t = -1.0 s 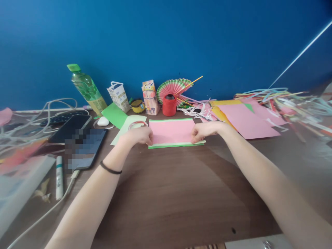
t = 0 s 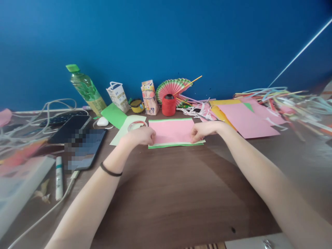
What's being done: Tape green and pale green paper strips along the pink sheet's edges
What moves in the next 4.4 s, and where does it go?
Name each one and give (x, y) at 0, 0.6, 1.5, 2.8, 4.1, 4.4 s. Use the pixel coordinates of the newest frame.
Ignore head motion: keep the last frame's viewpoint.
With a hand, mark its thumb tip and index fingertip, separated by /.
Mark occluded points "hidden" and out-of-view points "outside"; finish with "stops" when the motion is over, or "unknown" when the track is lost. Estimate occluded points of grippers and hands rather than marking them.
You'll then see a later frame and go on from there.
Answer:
pale green paper strip: (174, 142) (175, 143) (175, 143) (182, 143) (186, 143) (186, 143)
left hand: (151, 145)/(152, 144) (156, 146)/(155, 146) (163, 144)/(157, 145) (179, 142)/(182, 143) (173, 145)/(187, 142) (170, 144)/(186, 143)

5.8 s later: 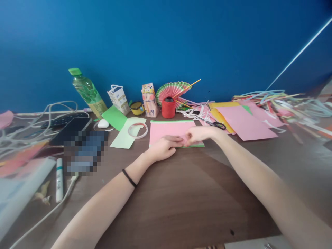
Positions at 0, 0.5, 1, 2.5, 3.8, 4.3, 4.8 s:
pink paper sheet with green edges: (173, 132) (173, 132) (175, 134) (175, 144) (177, 161) (172, 111) (174, 137)
pale green paper strip: (182, 144) (179, 144) (176, 145) (188, 156) (195, 163) hidden hidden
left hand: (172, 148)/(185, 147) (170, 149)/(185, 146) (145, 153)/(159, 147) unknown
right hand: (186, 146)/(193, 142) (183, 147)/(193, 141) (200, 144)/(210, 141) (184, 133)/(183, 126) (187, 132)/(189, 131) (206, 111)/(202, 112) (193, 154)/(196, 155)

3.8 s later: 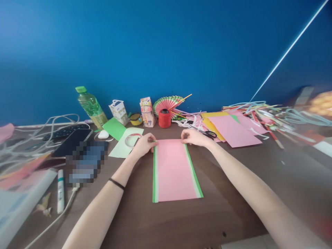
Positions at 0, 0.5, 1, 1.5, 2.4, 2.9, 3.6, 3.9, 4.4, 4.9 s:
pink paper sheet with green edges: (174, 168) (167, 125) (170, 146) stops
left hand: (159, 143)/(154, 141) (151, 131)/(151, 130) (158, 166)/(155, 169) (153, 162)/(150, 166) (155, 164)/(151, 167) (154, 164)/(151, 167) (154, 164)/(151, 166) (154, 165)/(153, 161) (153, 164)/(160, 160) (151, 165)/(170, 165)
right hand: (182, 141)/(184, 140) (195, 124)/(193, 125) (188, 161)/(191, 162) (184, 160)/(187, 159) (185, 164)/(188, 162) (185, 163)/(188, 162) (185, 163)/(189, 161) (185, 164)/(189, 160) (185, 163)/(187, 158) (186, 162)/(173, 165)

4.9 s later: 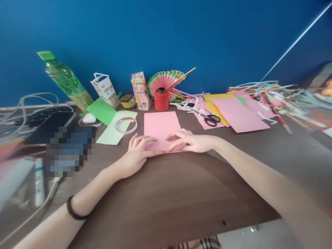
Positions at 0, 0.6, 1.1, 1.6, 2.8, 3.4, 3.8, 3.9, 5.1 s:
pink paper sheet with green edges: (162, 131) (163, 131) (162, 131) (163, 131) (163, 132) (163, 131) (163, 128) (165, 128) (171, 160)
left hand: (142, 153)/(165, 153) (143, 154)/(164, 153) (143, 154)/(165, 155) (144, 153)/(160, 156) (150, 154)/(149, 151) (147, 150)/(147, 151) (148, 147)/(146, 149) (147, 145)/(146, 148) (146, 130)/(147, 132)
right hand: (183, 150)/(168, 153) (182, 150)/(168, 154) (182, 149)/(168, 156) (183, 151)/(177, 156) (183, 151)/(178, 149) (180, 144)/(180, 144) (182, 138)/(181, 143) (184, 134)/(180, 140) (176, 126)/(173, 127)

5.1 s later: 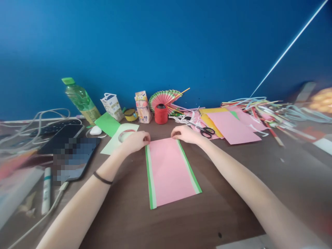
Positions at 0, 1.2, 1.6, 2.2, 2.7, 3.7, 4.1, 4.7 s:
pink paper sheet with green edges: (170, 170) (167, 166) (168, 166) (168, 167) (168, 167) (168, 167) (169, 171) (172, 177)
left hand: (148, 142)/(148, 143) (147, 140)/(149, 141) (147, 140)/(149, 143) (152, 143)/(153, 144) (151, 147)/(151, 148) (153, 144)/(152, 144) (154, 142)/(152, 144) (156, 147)/(155, 147)
right hand: (175, 138)/(172, 139) (177, 137)/(174, 140) (179, 137)/(175, 139) (179, 139)/(176, 141) (177, 144)/(172, 141) (176, 141)/(174, 141) (173, 139)/(170, 141) (169, 142)/(168, 142)

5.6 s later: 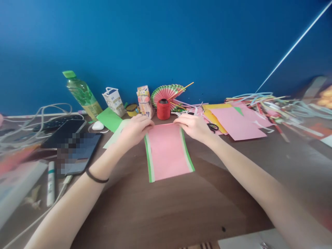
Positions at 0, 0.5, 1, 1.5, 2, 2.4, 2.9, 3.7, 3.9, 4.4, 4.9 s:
pink paper sheet with green edges: (168, 151) (167, 118) (168, 122) (164, 135) stops
left hand: (150, 125)/(152, 128) (146, 118)/(150, 118) (151, 124)/(152, 126) (155, 144)/(152, 148) (156, 150)/(151, 151) (155, 148)/(153, 150) (153, 150)/(150, 152) (153, 154)/(148, 155) stops
right hand: (179, 122)/(173, 123) (190, 112)/(185, 115) (186, 120)/(185, 123) (183, 141)/(184, 142) (181, 149)/(185, 150) (180, 147)/(185, 148) (179, 146)/(184, 147) (179, 150)/(183, 149) stops

